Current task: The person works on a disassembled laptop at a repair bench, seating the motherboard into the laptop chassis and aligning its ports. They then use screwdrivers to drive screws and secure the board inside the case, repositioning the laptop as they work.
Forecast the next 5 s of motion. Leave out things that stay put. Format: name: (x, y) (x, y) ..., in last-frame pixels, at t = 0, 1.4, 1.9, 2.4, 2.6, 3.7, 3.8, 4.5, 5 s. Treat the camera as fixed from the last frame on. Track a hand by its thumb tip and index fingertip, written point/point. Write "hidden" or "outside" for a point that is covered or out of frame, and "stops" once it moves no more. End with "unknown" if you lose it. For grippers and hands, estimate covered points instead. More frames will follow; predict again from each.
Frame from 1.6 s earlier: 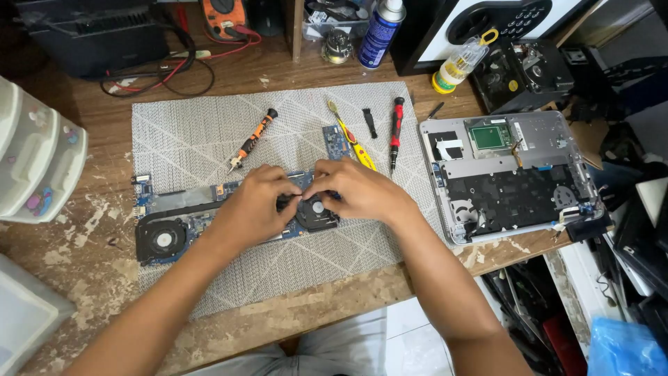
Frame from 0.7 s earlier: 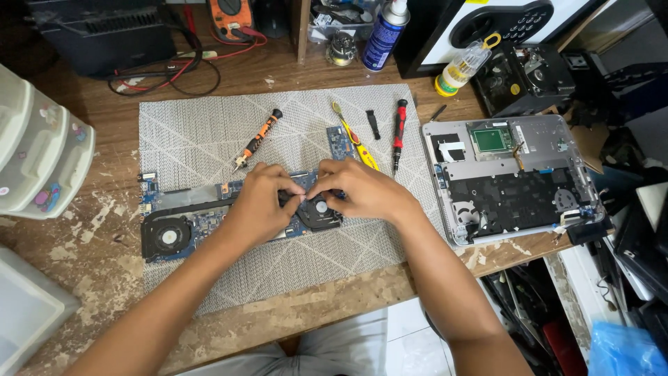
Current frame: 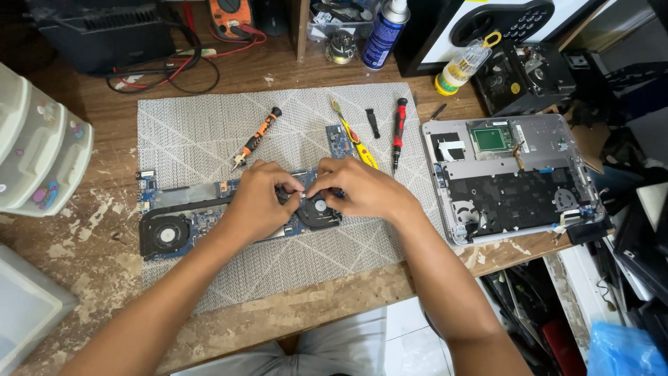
yellow toothbrush: (354, 136) (354, 136) (354, 136) (350, 135) (354, 129) (326, 186) (328, 187) (354, 146) (371, 148)
left hand: (298, 199)/(300, 193) (302, 200)/(303, 196) (298, 197)/(296, 201) (300, 200)/(301, 198) (301, 237)/(302, 177) (290, 235)/(279, 181) (289, 236)/(279, 183) (290, 235)/(283, 183) (289, 237)/(278, 180)
right hand: (327, 195)/(303, 193) (322, 191)/(311, 190) (318, 191)/(316, 192) (350, 151)/(351, 137) (357, 148)/(354, 133) (335, 189)/(335, 188) (336, 191)/(336, 190) (353, 158)/(356, 147) (365, 139)/(369, 131)

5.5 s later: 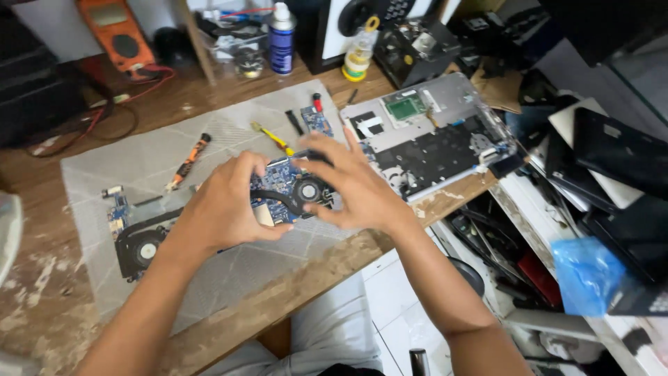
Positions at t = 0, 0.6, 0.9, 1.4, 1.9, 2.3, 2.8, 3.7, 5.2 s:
blue laptop motherboard with two fans: (228, 209) (299, 186) (333, 179) (377, 159) (343, 124) (277, 153) (155, 188) (81, 213) (168, 219)
silver laptop chassis: (426, 137) (426, 137) (427, 137) (431, 138) (427, 149) (360, 197) (248, 276) (208, 237) (177, 219)
left hand: (280, 233)/(258, 178) (338, 216)/(330, 161) (368, 206)/(363, 155) (412, 194)/(409, 136) (402, 150)/(372, 89) (343, 179)/(310, 118) (240, 198)/(184, 142) (182, 213)/(109, 162) (231, 233)/(198, 188)
right hand: (306, 207)/(295, 168) (470, 190)/(473, 177) (488, 190)/(466, 183) (477, 172)/(459, 169) (433, 179)/(439, 191) (371, 246)/(373, 226) (275, 336)/(276, 318) (222, 283)/(237, 297) (312, 181)/(301, 179)

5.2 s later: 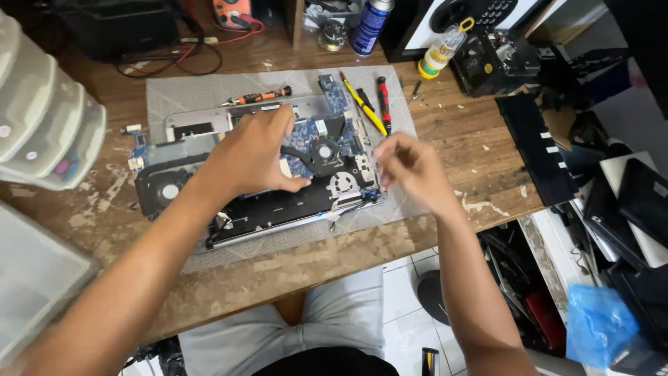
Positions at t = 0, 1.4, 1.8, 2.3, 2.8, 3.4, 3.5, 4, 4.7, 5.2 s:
blue laptop motherboard with two fans: (250, 161) (254, 177) (255, 177) (255, 178) (254, 178) (251, 179) (250, 180) (247, 183) (251, 183) (256, 185)
left hand: (300, 190)/(286, 138) (292, 203)/(283, 160) (291, 204)/(282, 161) (292, 204)/(281, 161) (294, 203)/(282, 160) (288, 209)/(279, 164) (289, 213)/(281, 168) (287, 217)/(281, 173) (289, 215)/(282, 170) (296, 217)/(290, 172)
right hand: (385, 160)/(376, 156) (404, 197)/(401, 184) (412, 187)/(406, 179) (439, 184)/(431, 187) (450, 206)/(435, 206) (378, 150)/(366, 145) (371, 129)/(363, 121) (351, 111)/(352, 105) (350, 123)/(345, 115) (354, 128)/(347, 116)

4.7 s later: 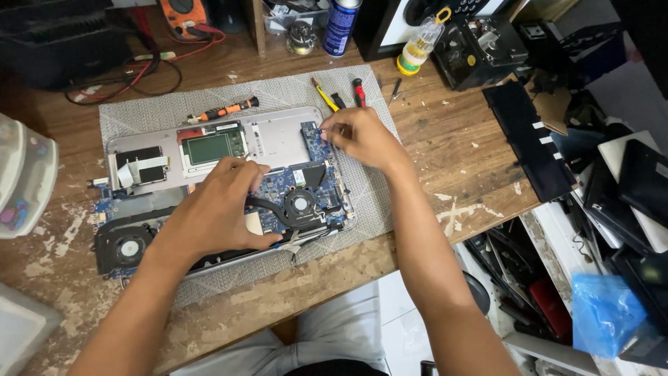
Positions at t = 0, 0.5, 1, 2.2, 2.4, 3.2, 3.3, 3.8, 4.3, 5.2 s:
blue laptop motherboard with two fans: (219, 214) (225, 215) (224, 217) (224, 218) (225, 219) (228, 220) (228, 220) (228, 218) (235, 214) (235, 216)
left hand: (264, 244)/(250, 198) (272, 244)/(260, 199) (271, 248)/(258, 200) (274, 249)/(260, 202) (273, 248)/(260, 202) (274, 250)/(262, 206) (274, 250)/(261, 206) (274, 251)/(259, 206) (280, 248)/(266, 207) (115, 240)/(111, 230)
right hand: (325, 136)/(319, 128) (329, 142)/(320, 129) (331, 156)/(323, 131) (331, 159)/(332, 141) (333, 163)/(330, 142) (346, 197)/(344, 203) (354, 192)/(352, 199) (353, 197)/(347, 186) (347, 194)/(345, 179) (253, 183)/(244, 181)

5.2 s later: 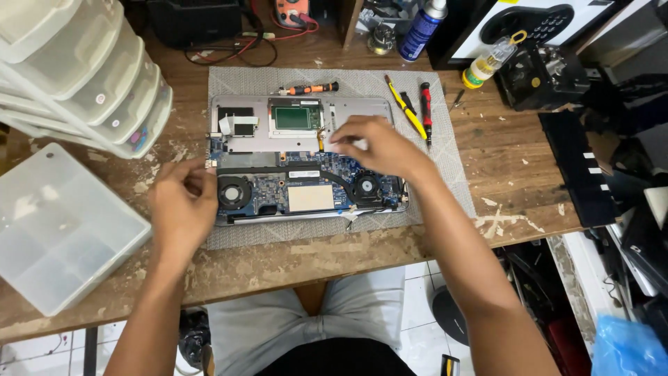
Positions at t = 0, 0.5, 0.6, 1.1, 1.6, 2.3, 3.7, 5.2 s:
left hand: (210, 175)/(207, 167) (198, 168)/(197, 151) (182, 183)/(191, 155) (281, 235)/(280, 214) (287, 228)/(284, 219) (284, 232)/(284, 219) (283, 214)/(283, 212) (210, 178)/(199, 170)
right hand: (335, 148)/(328, 145) (321, 152)/(321, 154) (322, 152)/(322, 154) (324, 147)/(325, 154) (323, 146)/(324, 153) (323, 148)/(324, 154) (321, 153)/(321, 155) (400, 154)/(406, 152)

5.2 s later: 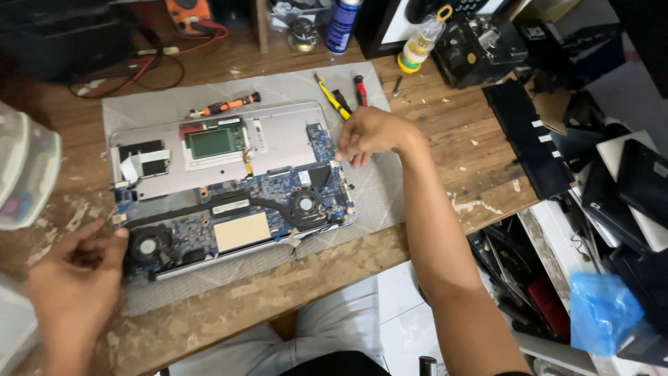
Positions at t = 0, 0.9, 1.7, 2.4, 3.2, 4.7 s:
blue laptop motherboard with two fans: (232, 212) (229, 205) (227, 192) stops
left hand: (119, 232)/(106, 224) (129, 231)/(113, 217) (120, 212)/(104, 204) (127, 174)/(109, 190) (125, 176)/(110, 175) (120, 169)/(118, 157)
right hand: (337, 162)/(344, 157) (331, 159)/(338, 153) (327, 148)/(331, 143) (331, 149)/(335, 148) (329, 150)/(337, 151) (328, 146)/(332, 141)

